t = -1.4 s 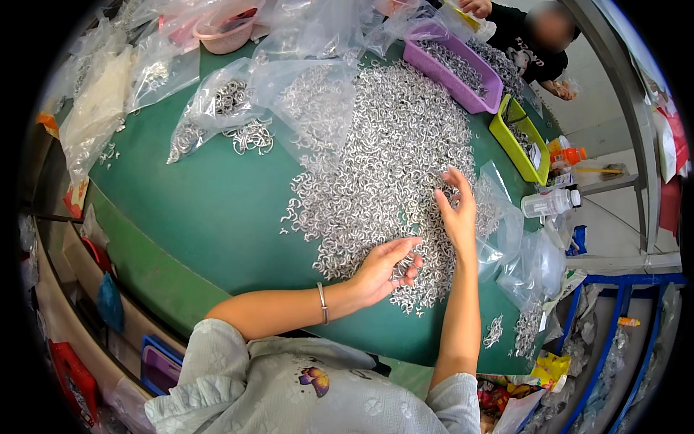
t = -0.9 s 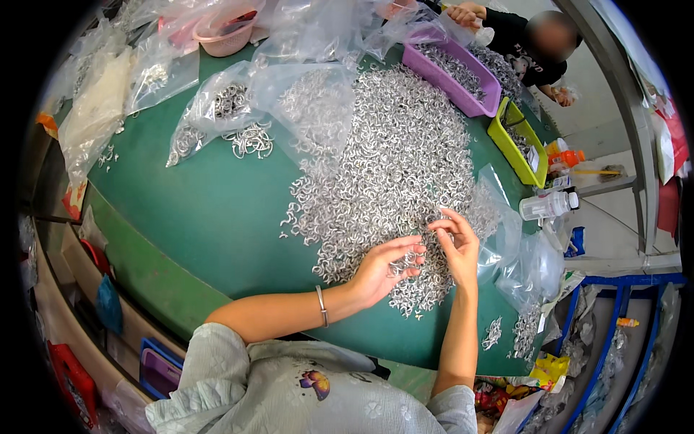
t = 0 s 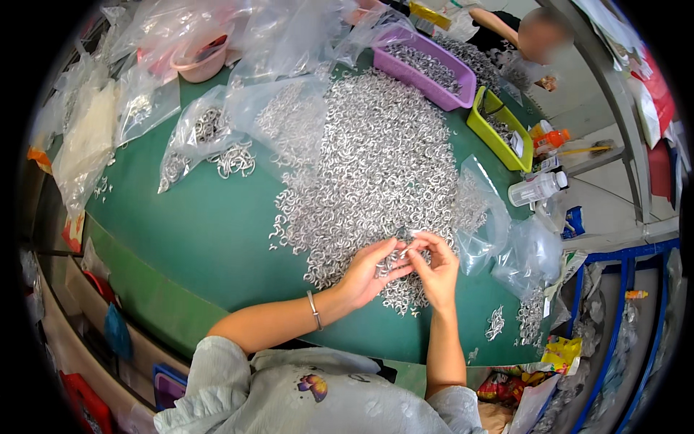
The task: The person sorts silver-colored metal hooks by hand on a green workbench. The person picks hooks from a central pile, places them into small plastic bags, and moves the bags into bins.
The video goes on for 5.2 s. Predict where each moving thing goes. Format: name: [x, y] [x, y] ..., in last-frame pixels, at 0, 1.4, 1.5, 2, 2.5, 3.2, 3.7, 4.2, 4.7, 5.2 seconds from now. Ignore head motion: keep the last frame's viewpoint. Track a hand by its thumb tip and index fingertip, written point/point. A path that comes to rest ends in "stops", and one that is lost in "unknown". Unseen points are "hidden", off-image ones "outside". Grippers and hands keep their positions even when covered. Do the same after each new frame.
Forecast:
left hand: [390, 242]/[404, 247] [395, 251]/[404, 251] [395, 251]/[403, 248] [390, 247]/[398, 242] [393, 252]/[401, 248] [397, 250]/[406, 236] [392, 247]/[404, 238] [399, 262]/[408, 255] [400, 251]/[410, 251] [396, 252]/[405, 252]
right hand: [410, 253]/[415, 235] [413, 265]/[422, 243] [407, 264]/[411, 244] [410, 256]/[419, 236] [409, 264]/[413, 251] [433, 257]/[442, 241] [414, 262]/[422, 243] [426, 245]/[438, 227] [412, 257]/[420, 233] [417, 244]/[429, 225]

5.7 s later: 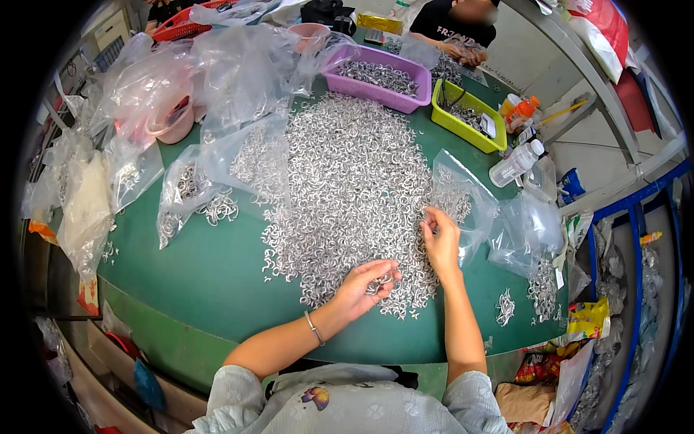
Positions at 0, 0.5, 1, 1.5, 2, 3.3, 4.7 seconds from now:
handful of silver metal hooks: [378, 284] [377, 271] [372, 247] [370, 204] hidden hidden hidden
left hand: [384, 264]/[396, 265] [384, 251]/[392, 250] [371, 214]/[382, 224] [360, 172]/[384, 178] [392, 195]/[395, 186] [176, 166]/[185, 160] [339, 291]/[354, 275]
right hand: [426, 224]/[426, 211] [398, 202]/[401, 193] [386, 225]/[377, 201] [405, 176]/[386, 163] [398, 189]/[385, 171] [368, 207]/[360, 195] [416, 284]/[417, 264]

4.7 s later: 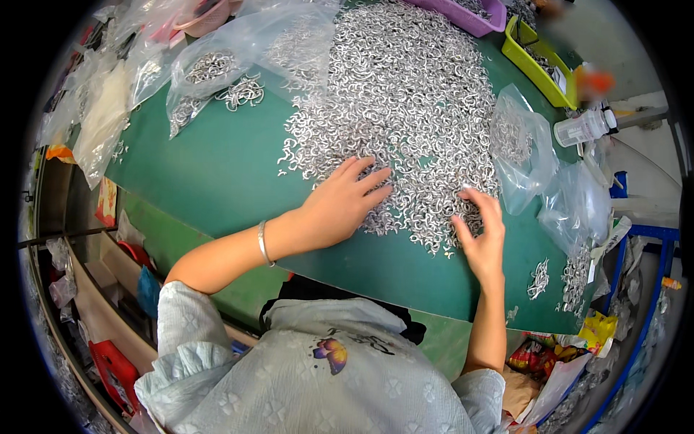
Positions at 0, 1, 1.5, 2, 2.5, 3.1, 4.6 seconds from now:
left hand: [367, 203]/[390, 187] [437, 199]/[433, 196] [440, 185]/[442, 195] [440, 192]/[442, 201] [440, 209]/[439, 211] [447, 204]/[451, 206] [436, 202]/[447, 195]
right hand: [459, 217]/[467, 193] [447, 210]/[464, 185] [461, 204]/[473, 187] [461, 208]/[473, 201] [460, 210]/[466, 203] [466, 209]/[479, 207] [460, 209]/[465, 188]

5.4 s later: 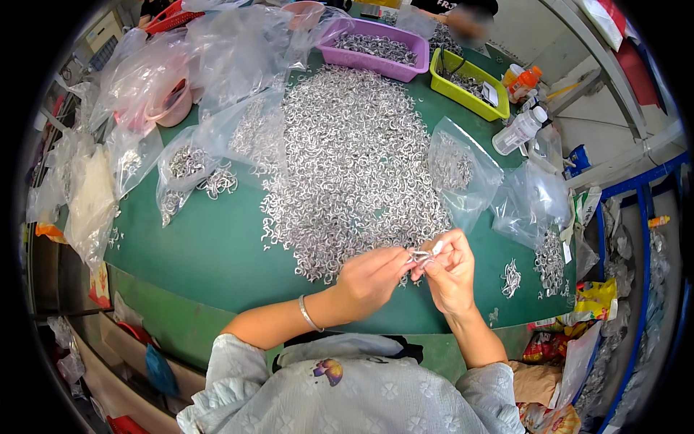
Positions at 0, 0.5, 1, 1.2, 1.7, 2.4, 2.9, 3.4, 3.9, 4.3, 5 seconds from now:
small cluster of silver metal rings: [421, 257] [442, 298] [446, 304] [447, 300] [457, 299] [449, 310] [446, 315] [442, 321] [444, 301] [439, 304] [505, 283]
left hand: [406, 265]/[409, 253] [419, 291]/[428, 280] [416, 304]/[433, 281] [414, 306]/[434, 280] [437, 302]/[450, 279] [434, 318]/[437, 309] [432, 322]/[447, 294] [430, 321]/[445, 301] [426, 310]/[434, 300] [421, 313]/[428, 293] [417, 286]/[422, 271]
right hand: [424, 260]/[436, 247] [440, 295]/[459, 292] [448, 297]/[458, 286] [450, 294]/[455, 282] [458, 295]/[470, 285] [452, 305]/[462, 288] [453, 310]/[461, 293] [447, 320]/[455, 305] [455, 300]/[460, 290] [448, 304]/[457, 296] [501, 288]/[506, 283]

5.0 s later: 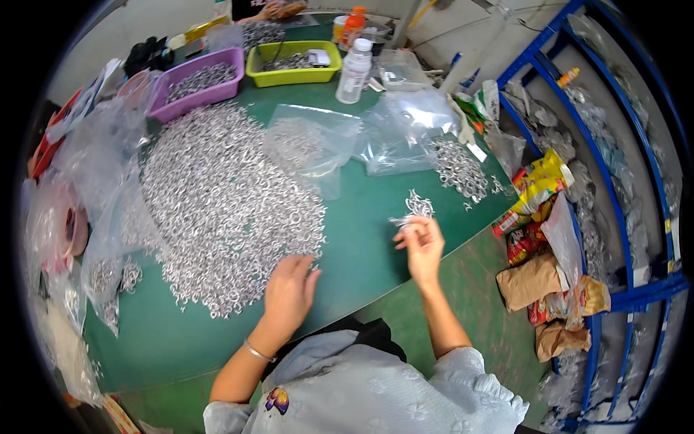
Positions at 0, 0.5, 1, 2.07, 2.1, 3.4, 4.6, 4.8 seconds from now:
small cluster of silver metal rings: [401, 221] [463, 208] stops
left hand: [314, 273]/[309, 257] [287, 254]/[275, 224] [277, 269]/[277, 245] [281, 268]/[279, 244] [281, 267]/[279, 243] [276, 299]/[273, 277] [255, 294]/[250, 278] [228, 329]/[218, 318]
right hand: [409, 227]/[412, 219] [466, 217]/[470, 211] [473, 215]/[475, 206] [470, 215]/[475, 205] [470, 215]/[475, 205] [323, 273]/[318, 260] [334, 208]/[336, 205] [388, 111]/[397, 109]

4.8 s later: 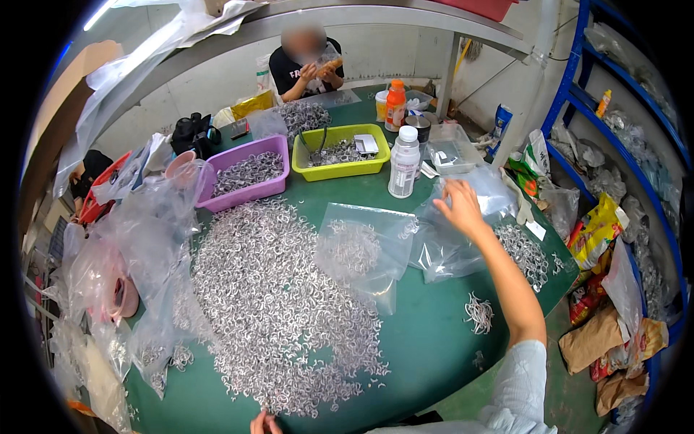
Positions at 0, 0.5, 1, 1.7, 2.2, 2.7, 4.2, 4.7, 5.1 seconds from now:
single silver metal hook: hidden hidden hidden hidden hidden hidden hidden [361, 385] [349, 405]
left hand: [276, 421]/[266, 412] [277, 429]/[269, 422] [277, 426]/[270, 418] outside outside/[339, 432] [274, 424]/[303, 429] [328, 406]/[327, 387] [325, 410]/[317, 399] [344, 413]/[331, 401]
right hand: [437, 204]/[446, 201] [424, 188]/[430, 184] [436, 203]/[438, 199] [343, 431]/outside [347, 425]/outside outside [362, 387]/[354, 372] [364, 387]/[360, 370] [360, 400]/[359, 376]

